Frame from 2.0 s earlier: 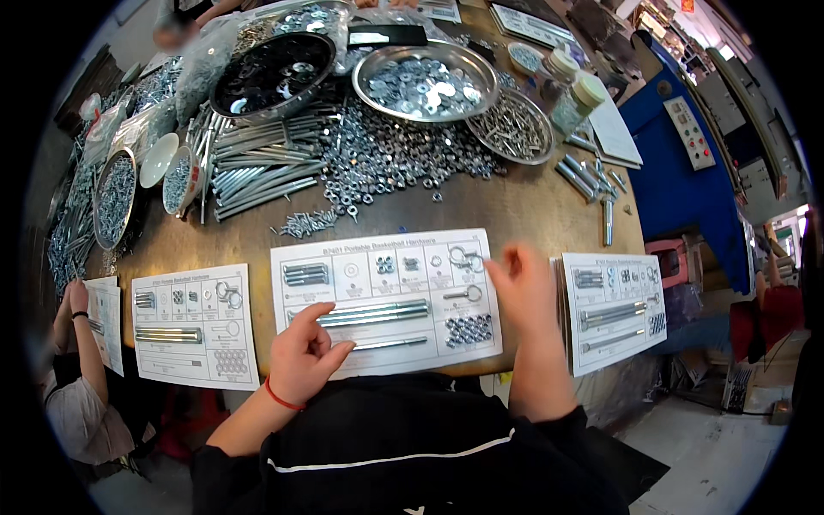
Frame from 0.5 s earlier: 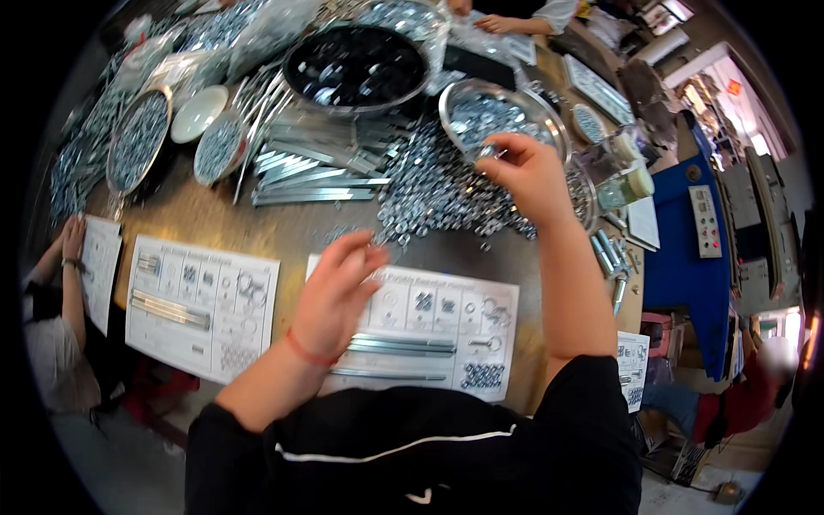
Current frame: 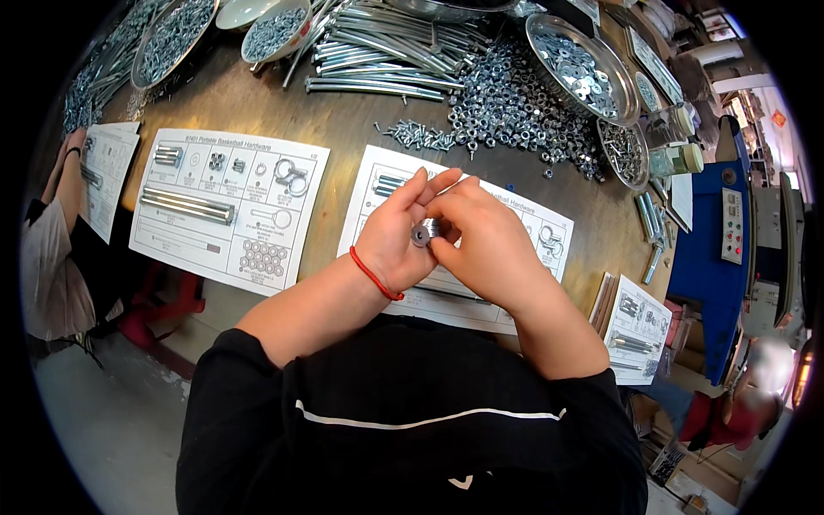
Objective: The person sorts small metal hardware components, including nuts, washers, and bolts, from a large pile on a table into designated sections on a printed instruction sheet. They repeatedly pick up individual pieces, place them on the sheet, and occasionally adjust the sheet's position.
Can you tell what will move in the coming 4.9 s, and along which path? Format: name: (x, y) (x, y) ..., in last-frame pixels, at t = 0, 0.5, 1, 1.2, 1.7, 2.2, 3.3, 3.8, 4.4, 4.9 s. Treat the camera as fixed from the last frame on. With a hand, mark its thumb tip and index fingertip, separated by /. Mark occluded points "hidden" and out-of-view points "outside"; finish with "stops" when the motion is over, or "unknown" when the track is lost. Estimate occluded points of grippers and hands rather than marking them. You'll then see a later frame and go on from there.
stack of flat silver washers: (426, 232) (431, 237) (440, 297) (438, 293) (411, 272) (429, 280) (396, 271) (362, 307) (229, 292) (140, 274)
left hand: (419, 172)/(458, 177) (426, 217)/(458, 230) (451, 314)/(449, 315) (441, 313)/(456, 302) (418, 289)/(426, 281) (437, 298)/(445, 286) (413, 289)/(418, 281) (379, 327)/(382, 316) (256, 304)/(264, 277) (157, 249)/(176, 221)
right hand: (443, 238)/(432, 218) (436, 240)/(441, 223) (455, 309)/(451, 285) (453, 306)/(450, 281) (462, 208)/(469, 195) (447, 292)/(431, 266) (441, 260)/(442, 239) (389, 311)/(367, 293) (226, 171)/(228, 155) (203, 176)/(201, 167)

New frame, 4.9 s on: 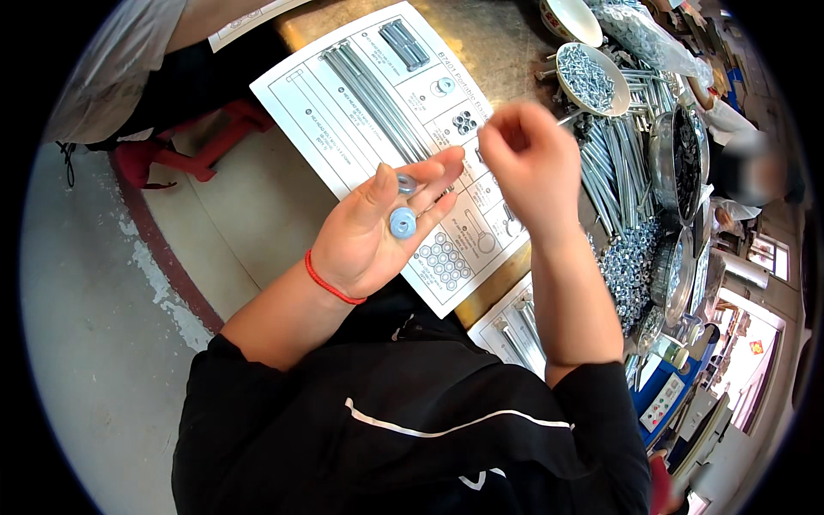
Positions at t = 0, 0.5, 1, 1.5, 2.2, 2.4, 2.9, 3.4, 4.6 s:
stack of flat silver washers: (403, 221) (442, 268) (450, 277) (486, 264) (468, 246) (456, 231) (442, 79) (439, 85) (439, 85)
left hand: (372, 166)/(442, 171) (428, 210)/(480, 214) (434, 211)/(481, 222) (478, 264)/(490, 281) (461, 236)/(477, 265) (456, 223)/(475, 250) (430, 249)/(454, 246) (477, 265)/(490, 282) (586, 334)/(586, 353)
right hand: (475, 140)/(481, 129) (454, 274)/(454, 260) (450, 293)/(462, 271) (495, 269)/(488, 259) (471, 264)/(456, 241) (464, 247)/(444, 223) (445, 106)/(440, 76) (588, 324)/(593, 319) (482, 425)/(489, 423)

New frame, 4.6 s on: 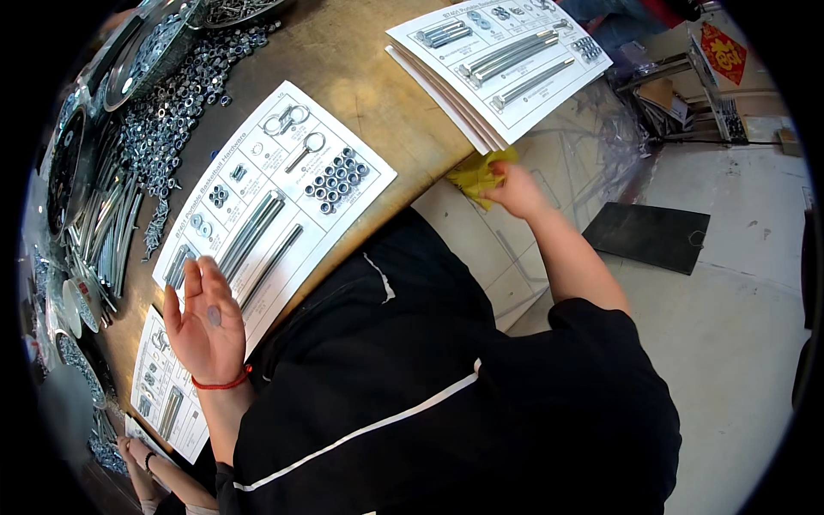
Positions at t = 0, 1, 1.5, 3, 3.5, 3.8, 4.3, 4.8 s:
printed hardware sheet with parts: (268, 216) (268, 216) (268, 216) (403, 83) (510, 51) (509, 57) (510, 75) (207, 276)
printed hardware sheet with parts: (167, 384) (167, 384) (167, 384) (167, 384) (167, 384) (167, 384) (167, 384) (204, 370)
yellow cloth: (479, 174) hidden hidden (492, 200) stops
left hand: (168, 290)/(187, 263) (165, 324)/(163, 297) (193, 347)/(173, 329) (206, 213)/(248, 162) (423, 75)/(439, 65) (427, 81)/(442, 71) (362, 113)/(363, 93) (206, 460)/(212, 456)
right hand: (479, 206)/(484, 188) (221, 241)/(220, 218) (233, 231)/(229, 205) (556, 41)/(556, 30) (604, 29)/(603, 25) (598, 34)/(596, 32) (595, 24)/(597, 25) (184, 267)/(168, 250)

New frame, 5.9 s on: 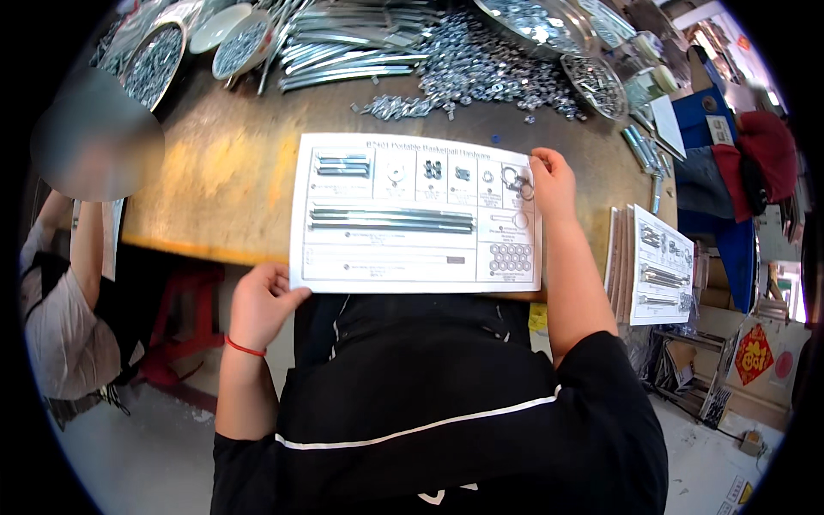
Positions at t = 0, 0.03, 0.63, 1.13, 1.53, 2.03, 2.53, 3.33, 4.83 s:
small metal pin with ring: hidden hidden (575, 73) (589, 93) (547, 218) (548, 223) (505, 217) stops
left hand: (302, 291)/(291, 282) (304, 292)/(292, 282) (269, 213)/(259, 227) (263, 207)/(257, 221) (259, 201)/(253, 213) (257, 201)/(250, 212) (256, 200)/(250, 211) (254, 93)/(254, 89) (399, 148)/(392, 122)
right hand: (530, 159)/(532, 153) (531, 158)/(533, 152) (576, 81)/(576, 78) (586, 101)/(591, 100) (547, 221)/(550, 210) (551, 229)/(549, 222) (512, 227)/(510, 221) (517, 221)/(521, 208) (498, 157)/(504, 138)

